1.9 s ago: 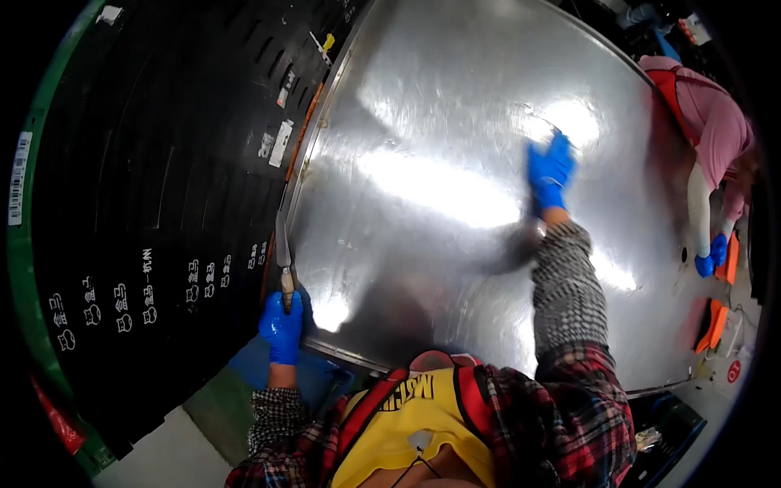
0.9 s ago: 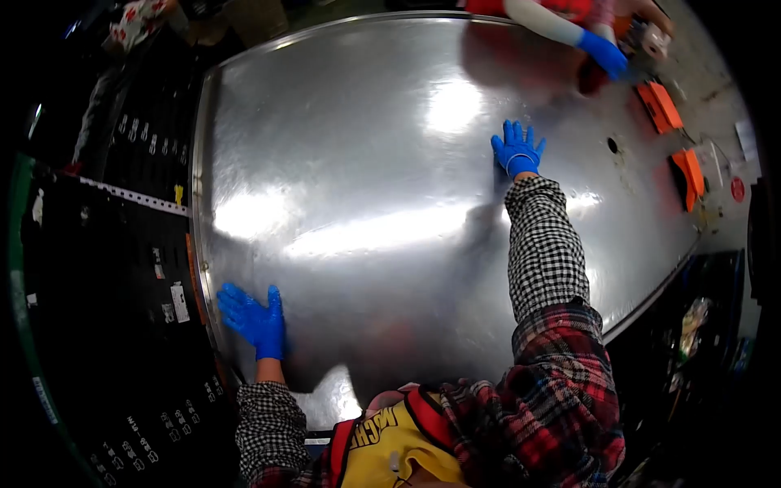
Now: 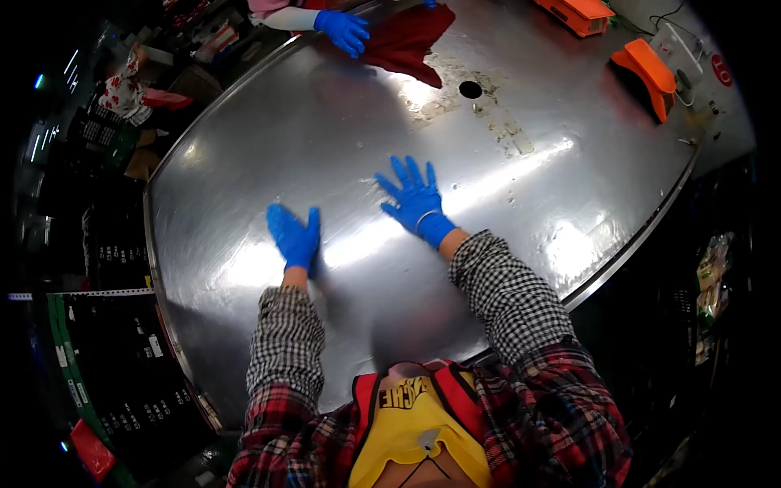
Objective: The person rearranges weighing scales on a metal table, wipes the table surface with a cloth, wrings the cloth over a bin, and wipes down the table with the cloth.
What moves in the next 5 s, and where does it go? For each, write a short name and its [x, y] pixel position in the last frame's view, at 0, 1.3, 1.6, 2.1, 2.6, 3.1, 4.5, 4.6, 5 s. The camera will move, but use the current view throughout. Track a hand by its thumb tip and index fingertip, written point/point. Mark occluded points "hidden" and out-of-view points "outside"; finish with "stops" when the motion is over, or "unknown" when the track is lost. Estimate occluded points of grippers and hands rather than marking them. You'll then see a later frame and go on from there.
left hand: [314, 212]/[276, 206] [316, 323]/[267, 308] [438, 209]/[385, 179] [475, 109]/[460, 89] [445, 231]/[391, 204] [518, 207]/[469, 173] [491, 193]/[443, 180] [497, 151]/[454, 136] [484, 102]/[461, 85]
right hand: [382, 206]/[379, 175] [534, 268]/[572, 219] [501, 168]/[533, 136] [469, 99]/[460, 79] [577, 194]/[577, 146] [528, 167]/[543, 123] [568, 130]/[561, 90] [534, 118]/[523, 84] [471, 101]/[460, 89]

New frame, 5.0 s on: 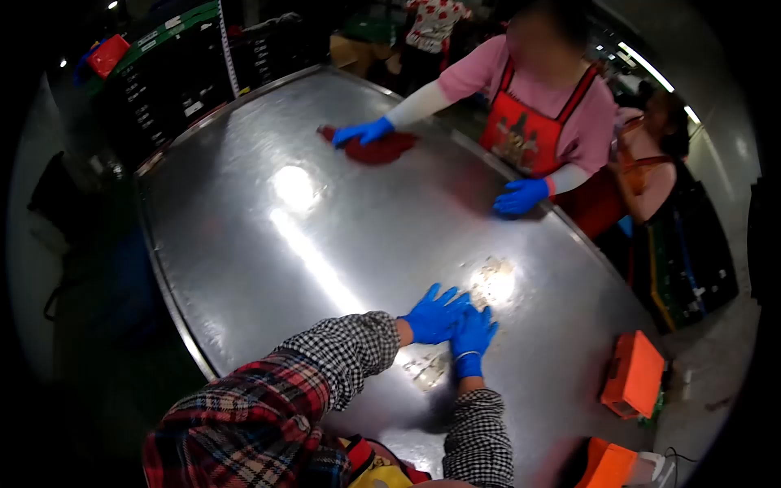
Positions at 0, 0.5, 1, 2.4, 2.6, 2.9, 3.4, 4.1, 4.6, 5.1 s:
orange weighing scale with black keypad: [607, 466] [607, 466] [607, 466] [607, 466] [607, 466] [591, 473] [607, 472] [631, 446] [585, 468] [564, 422]
left hand: [455, 329]/[465, 303] [317, 421]/[354, 410] [418, 387]/[443, 348] [388, 356]/[391, 327] [472, 423]/[476, 400] [603, 471]/[590, 463] [584, 452]/[580, 464] [584, 430]/[592, 433] [584, 426]/[579, 421] [567, 401]/[563, 393]
right hand: [455, 319]/[466, 305] [381, 462]/[390, 432] [417, 371]/[441, 346] outside outside outside outside/[644, 478] outside outside [600, 486]/[604, 476]

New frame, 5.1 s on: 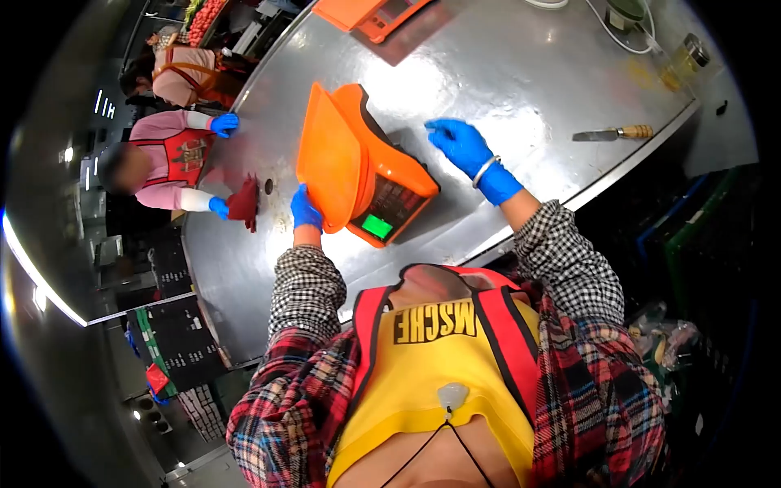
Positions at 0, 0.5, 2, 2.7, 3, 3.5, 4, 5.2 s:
orange weighing scale with black keypad: [360, 165] [349, 181] [508, 65] [564, 2] stops
left hand: [303, 182]/[312, 175] [301, 198]/[313, 192] [430, 38]/[455, 43] [313, 244]/[311, 245] [327, 322]/[321, 334] [334, 396]/[343, 391] [282, 371]/[289, 367] [251, 233]/[261, 229]
right hand: [425, 139]/[420, 129] [383, 193]/[380, 174] [612, 150]/[620, 138] [492, 192]/[473, 164] [425, 185]/[398, 169] [350, 254]/[327, 251] [319, 236]/[302, 225] [335, 169]/[336, 145]

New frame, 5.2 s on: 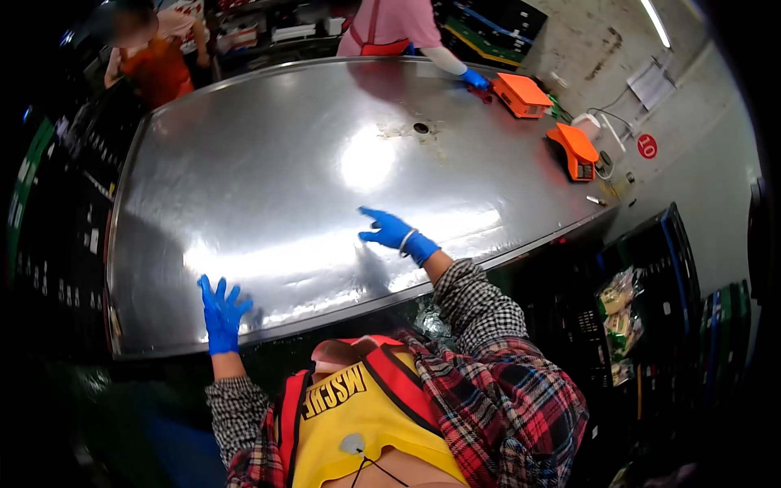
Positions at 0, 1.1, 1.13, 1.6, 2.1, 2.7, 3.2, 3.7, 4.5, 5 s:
dark red cloth: [481, 90] [434, 92] [435, 93] [555, 185] [408, 120] [326, 86] [184, 138] [72, 142] hidden hidden
blue platform cart: [183, 445] [183, 445] [183, 445] [183, 445] [183, 445] [183, 445] [208, 338] [229, 339] [258, 465] [258, 465]
left hand: [202, 280]/[205, 274] [296, 221]/[270, 223] [299, 223]/[273, 223] [236, 300]/[228, 305] [290, 234]/[271, 232] [249, 298]/[225, 310] [221, 371]/[235, 396] [164, 382]/[173, 403] unknown
right hand: [363, 232]/[363, 204] [412, 114]/[422, 95] [415, 114]/[420, 97] [546, 195]/[553, 180] [383, 156]/[383, 134] [313, 117]/[287, 125] [207, 136]/[189, 156] [105, 165]/[93, 179] [27, 219]/[31, 241] unknown

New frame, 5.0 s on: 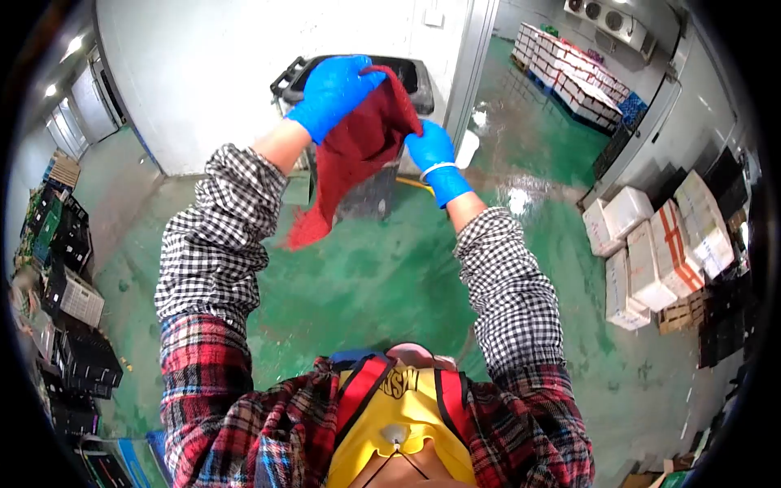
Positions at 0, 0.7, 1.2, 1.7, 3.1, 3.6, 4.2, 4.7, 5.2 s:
dark red cloth: [360, 140] [363, 32] [308, 38] [335, 50] hidden [315, 67] [328, 60] hidden hidden
left hand: [381, 80]/[366, 73] outside outside [334, 54]/[332, 49] [336, 50]/[336, 44] [305, 57]/[317, 58] [331, 47]/[331, 41] [353, 96]/[360, 88] [356, 147]/[354, 144]
right hand: [406, 134]/[407, 127] outside [322, 14]/[323, 8] [350, 35]/[344, 39] [327, 45]/[313, 56] [314, 58]/[312, 50] [320, 52]/[312, 51] [335, 94]/[334, 98] [323, 145]/[321, 145]

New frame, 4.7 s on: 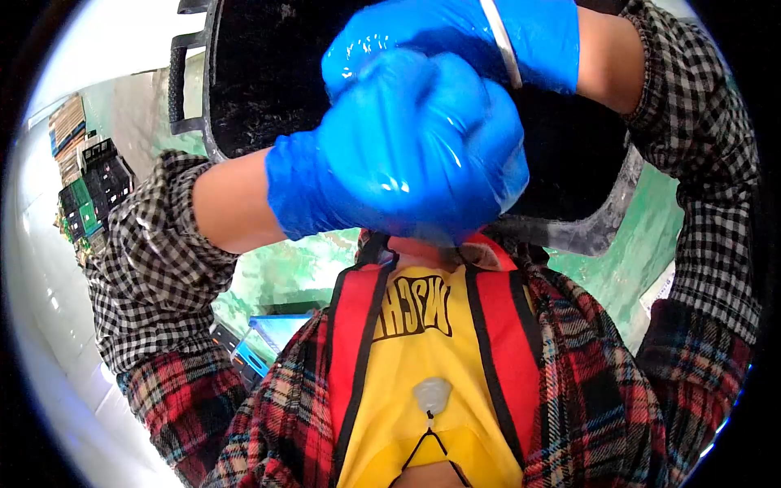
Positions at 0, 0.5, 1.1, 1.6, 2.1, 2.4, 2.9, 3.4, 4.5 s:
dark red cloth: hidden hidden hidden hidden [173, 108] [156, 260] [200, 223] [201, 208] [290, 309]
left hand: [447, 142]/[476, 129] [447, 143]/[444, 136] [441, 124]/[446, 115] [419, 108]/[416, 96] [182, 124]/[136, 133] [160, 317]/[161, 290] [182, 276]/[178, 248] [171, 235]/[179, 213] [327, 337]/[341, 364]
right hand: [394, 55]/[392, 63] [380, 111]/[376, 106] [353, 112]/[354, 107] [333, 98]/[332, 92] [156, 87]/[152, 101] [155, 272]/[152, 270] [177, 215]/[185, 220] [179, 154]/[188, 151] [261, 309]/[231, 319]

